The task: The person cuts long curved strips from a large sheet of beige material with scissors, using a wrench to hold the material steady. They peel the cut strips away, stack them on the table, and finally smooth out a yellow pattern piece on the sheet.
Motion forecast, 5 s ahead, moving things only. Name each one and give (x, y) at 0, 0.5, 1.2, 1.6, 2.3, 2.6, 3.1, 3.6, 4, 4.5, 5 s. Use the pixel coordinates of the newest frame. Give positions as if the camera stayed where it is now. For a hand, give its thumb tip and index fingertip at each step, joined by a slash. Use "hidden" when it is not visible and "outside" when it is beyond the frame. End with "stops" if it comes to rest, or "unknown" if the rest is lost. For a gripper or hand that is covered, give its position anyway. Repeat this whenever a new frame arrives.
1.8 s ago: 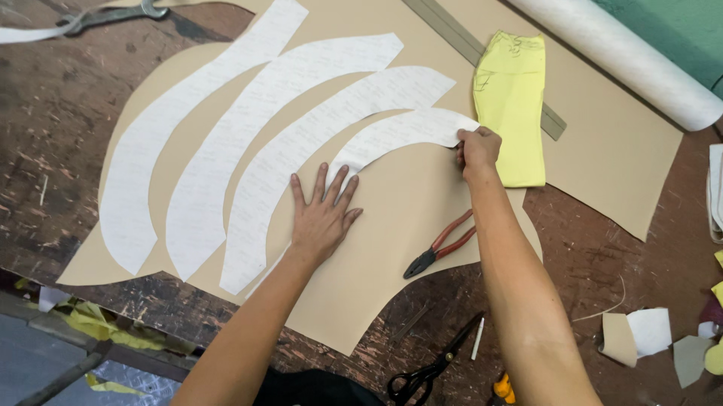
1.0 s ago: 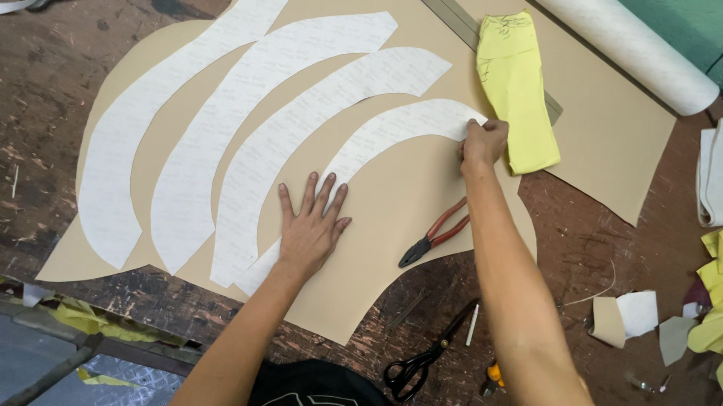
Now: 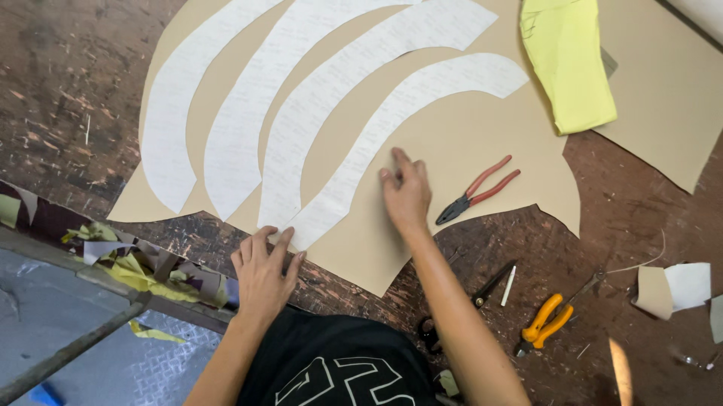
left hand: (301, 257)/(290, 231) (269, 201)/(285, 177) (273, 169)/(301, 148) (275, 165)/(297, 140) (282, 159)/(298, 123) (319, 152)/(338, 119) (363, 161)/(388, 137) (357, 166)/(387, 146) (352, 164)/(383, 142) (361, 159)/(390, 135) (387, 139)/(410, 110)
right hand: (383, 172)/(396, 148) (344, 210)/(358, 181) (293, 210)/(315, 196) (296, 212)/(308, 202) (322, 224)/(350, 218) (325, 220)/(357, 218) (328, 227)/(351, 216) (340, 228)/(360, 221) (335, 229)/(358, 220) (329, 224)/(353, 212) (337, 210)/(352, 203)

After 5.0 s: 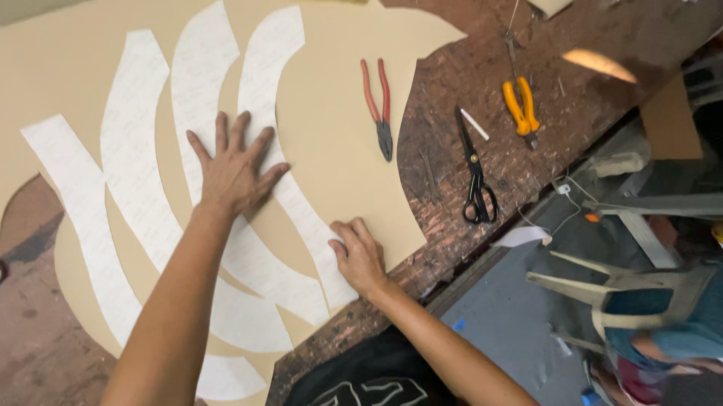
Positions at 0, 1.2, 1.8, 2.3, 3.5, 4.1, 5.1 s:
red-handled pliers: (381, 117) (381, 117) (418, 103) (426, 100) stops
yellow pattern piece: outside outside outside outside (388, 203) (336, 257) (353, 154)
left hand: (289, 167)/(272, 130) (286, 128)/(266, 91) (270, 111)/(259, 78) outside (423, 262)/(401, 227) (285, 249)/(325, 204) (352, 161)/(339, 115)
right hand: (332, 243)/(333, 227) (356, 196)/(363, 174) (409, 124)/(425, 106) (432, 140)/(440, 123) (402, 183)/(393, 163) (465, 187)/(485, 132) (365, 227)/(359, 211)

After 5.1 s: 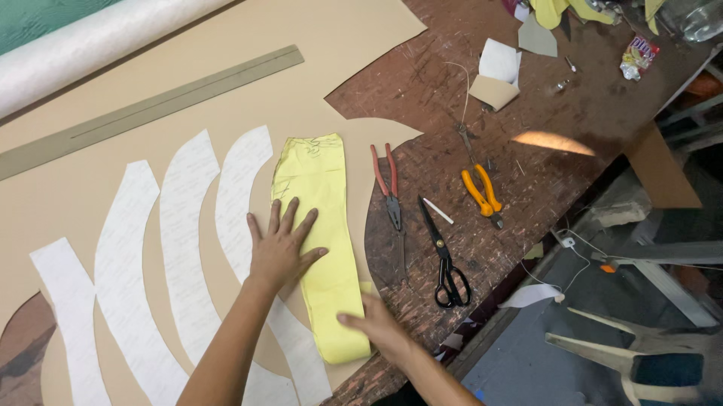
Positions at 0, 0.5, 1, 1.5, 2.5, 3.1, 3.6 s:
yellow pattern piece: (323, 248) (329, 252) (331, 248) (454, 343) (309, 198) (312, 237) (290, 234)
left hand: (326, 251)/(313, 209) (326, 234)/(310, 194) (339, 235)/(338, 180) outside/(472, 372) (371, 346)/(355, 297) (341, 292)/(339, 265) (309, 202)/(301, 169)
right hand: (339, 317)/(335, 298) (365, 397)/(362, 397) (392, 389)/(385, 380) (592, 292)/(576, 271) (312, 44)/(300, 12) (351, 314)/(359, 268) (344, 335)/(355, 285)

